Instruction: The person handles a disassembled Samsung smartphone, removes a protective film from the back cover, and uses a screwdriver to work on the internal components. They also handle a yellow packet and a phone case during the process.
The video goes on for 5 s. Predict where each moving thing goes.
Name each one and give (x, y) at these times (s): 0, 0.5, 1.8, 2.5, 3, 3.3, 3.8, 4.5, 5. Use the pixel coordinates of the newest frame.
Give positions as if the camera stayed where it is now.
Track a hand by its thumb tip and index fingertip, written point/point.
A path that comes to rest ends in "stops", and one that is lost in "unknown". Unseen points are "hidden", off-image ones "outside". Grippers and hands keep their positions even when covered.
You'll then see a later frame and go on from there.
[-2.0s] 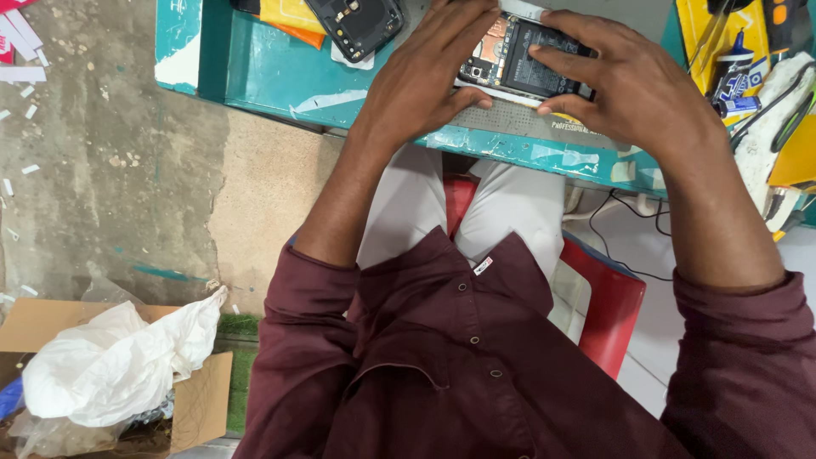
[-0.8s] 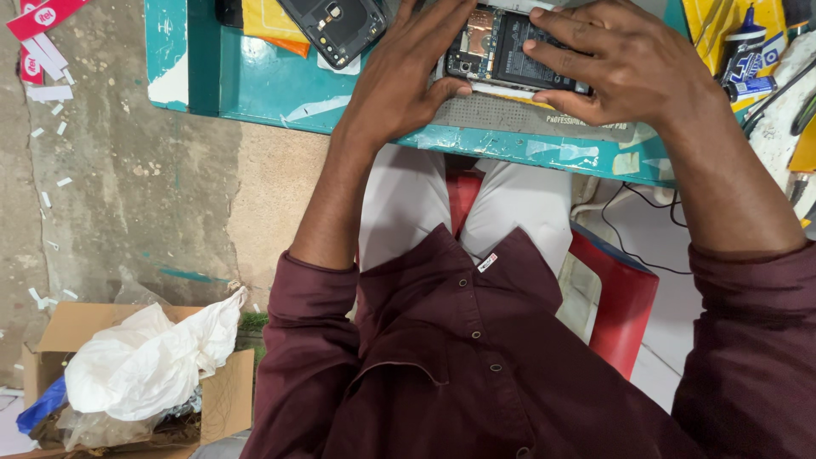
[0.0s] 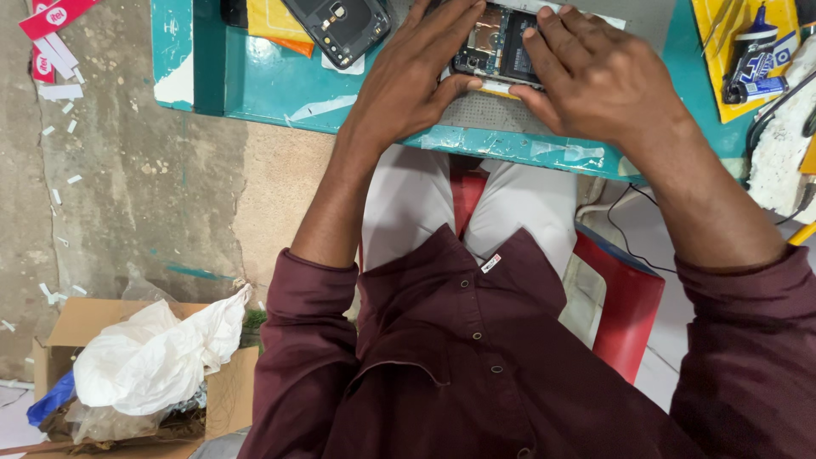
Samsung smartphone with open back: (520, 47) (522, 26) (659, 7) (495, 274) (499, 311) (496, 314) (495, 315) (491, 315) (486, 315)
white Crown LCD packet: (504, 85) (504, 85) (544, 83) hidden hidden hidden hidden hidden hidden
left hand: (477, 87)/(477, 1) (477, 93)/outside (455, 98)/(473, 36) (497, 247)/(506, 222) (497, 294)/(503, 282) (503, 298)/(510, 287) (505, 302)/(510, 291) (503, 302)/(508, 292) (499, 301)/(503, 292)
right hand: (517, 87)/(539, 33) (543, 66)/(560, 31) outside (528, 273)/(515, 296) (520, 322)/(507, 311) (523, 327)/(513, 318) (519, 330)/(515, 318) (515, 334)/(511, 324) (509, 335)/(504, 325)

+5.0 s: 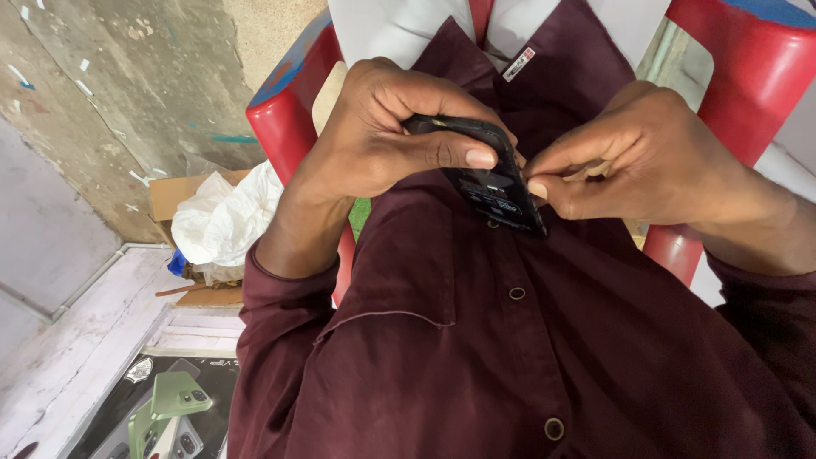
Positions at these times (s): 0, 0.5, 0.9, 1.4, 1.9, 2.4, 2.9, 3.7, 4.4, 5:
Samsung smartphone with open back: (487, 173) (485, 176) (483, 178) (483, 181) (479, 183) (485, 161) (482, 105) (436, 76) (234, 176) outside
left hand: (488, 151)/(496, 135) (486, 157)/(494, 139) (484, 160)/(492, 142) (485, 161)/(493, 143) (481, 164)/(489, 146) (485, 129)/(495, 109) (493, 23)/(477, 66) outside (109, 201)/(113, 63) outside
right hand: (539, 192)/(531, 178) (537, 194)/(531, 179) (536, 194)/(532, 181) (538, 197)/(530, 184) (535, 199)/(528, 186) (549, 162)/(545, 154) (659, 68)/(564, 97) outside/(506, 27) outside/(361, 60) outside

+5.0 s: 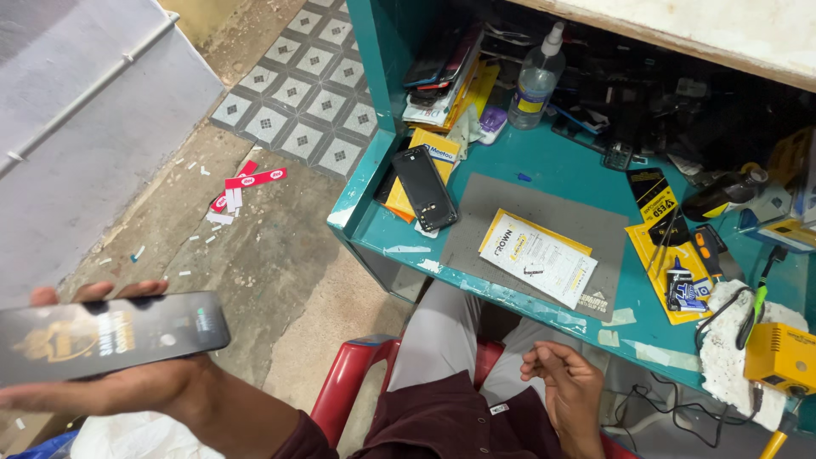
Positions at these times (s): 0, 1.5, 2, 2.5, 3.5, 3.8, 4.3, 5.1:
Samsung smartphone with open back: (102, 338) (184, 318) (450, 233) (494, 250) (466, 252) (459, 254) (466, 256) (529, 280)
white Crown LCD packet: (539, 260) (539, 260) (539, 260) (539, 260) (539, 260) (548, 247) (548, 244) (547, 234)
left hand: (9, 400)/(44, 306) (82, 380)/(118, 285) (387, 198)/(476, 184) (437, 210)/(523, 212) (403, 222)/(487, 221) (398, 226)/(479, 225) (408, 226)/(491, 225) (489, 241)/(565, 259)
right hand: (545, 353)/(538, 344) (574, 355)/(563, 373) (552, 383)/(551, 388) (599, 389)/(582, 408) (566, 310)/(604, 232) (566, 302)/(586, 242) (569, 302)/(578, 250) (588, 354)/(530, 347)

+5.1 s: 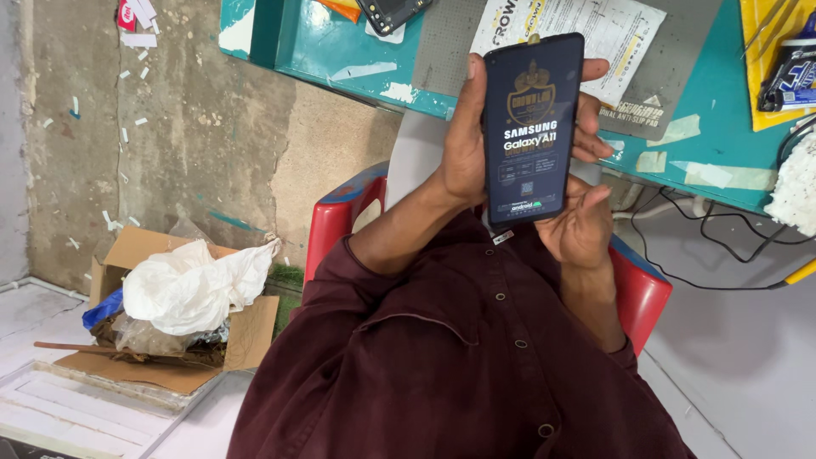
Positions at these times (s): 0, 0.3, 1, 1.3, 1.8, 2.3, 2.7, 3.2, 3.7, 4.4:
Samsung smartphone with open back: (530, 130) (542, 138) (552, 160) (560, 169) (570, 177) outside (557, 24) (559, 21) stops
white Crown LCD packet: (576, 45) (576, 45) (576, 45) (576, 45) (576, 45) (576, 45) (539, 15) (526, 36) stops
left hand: (463, 60)/(596, 67) (483, 73)/(605, 82) (490, 97)/(618, 111) (494, 106)/(617, 111) (479, 115)/(588, 101) (510, 70)/(505, 1) (508, 70)/outside (512, 70)/outside (482, 166)/(490, 89) (421, 142)/(439, 117)
right hand: (610, 185)/(535, 183) (621, 183)/(538, 173) (634, 203)/(527, 179) (637, 204)/(534, 169) (625, 195)/(530, 185) (627, 49)/outside (562, 83)/(575, 18) (560, 90)/(577, 16) (492, 135)/(470, 89) (566, 71)/outside

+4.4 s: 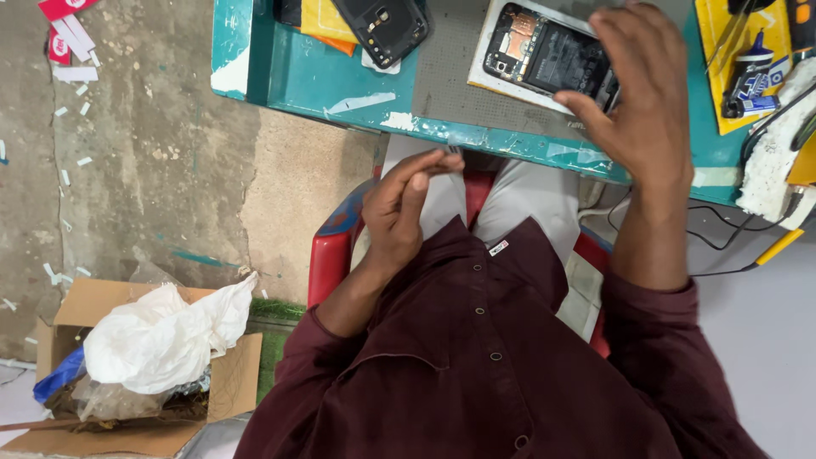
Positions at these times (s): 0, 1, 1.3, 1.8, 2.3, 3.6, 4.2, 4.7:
Samsung smartphone with open back: (556, 57) (512, 76) (515, 65) (522, 12) (522, 44) (552, 52) stops
left hand: (425, 175)/(441, 149) (454, 102)/(448, 83) (456, 94)/(454, 81) (443, 44)/(435, 20) (436, 34)/(439, 6) (464, 85)/(460, 55) (455, 77)/(448, 55) (348, 56)/(345, 38)
right hand: (556, 100)/(596, 23) (523, 113)/(523, 57) (528, 107)/(531, 42) (560, 99)/outside (521, 133)/(608, 65) (574, 134)/(636, 28) (569, 119)/(628, 16) (427, 49)/outside

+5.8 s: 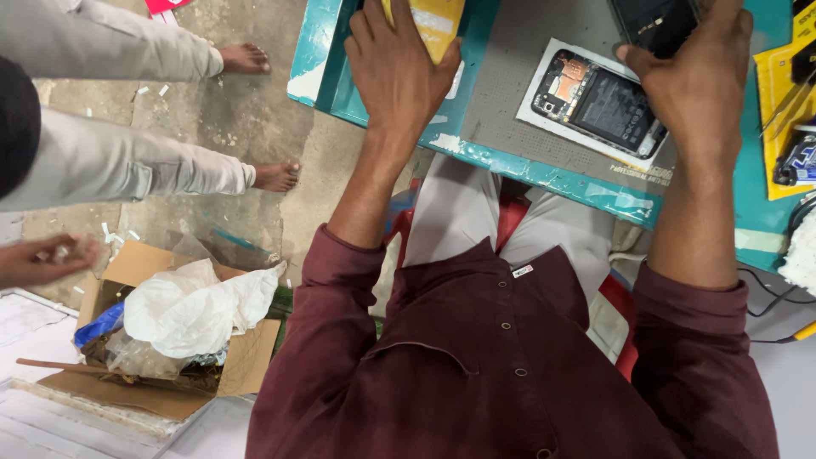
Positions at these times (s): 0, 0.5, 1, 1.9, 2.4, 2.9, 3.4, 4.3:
black phone back cover: (655, 15) (679, 28) stops
yellow Meetoo packet: (427, 19) (528, 59) (663, 41) (515, 192) (524, 252) (569, 259) (570, 139) (563, 173)
left hand: (454, 40)/outside (508, 134)/(459, 57) (458, 69)/(436, 33) (540, 207)/(485, 116) (530, 218)/(489, 180) (538, 222)/(542, 202) (472, 83)/(498, 61) (484, 129)/(530, 101)
right hand: (629, 59)/outside (518, 113)/(533, 63) (634, 44)/(647, 26) (498, 246)/(540, 191) (541, 260)/(551, 255) (563, 270)/(570, 239) (573, 158)/(575, 148) (546, 163)/(554, 158)

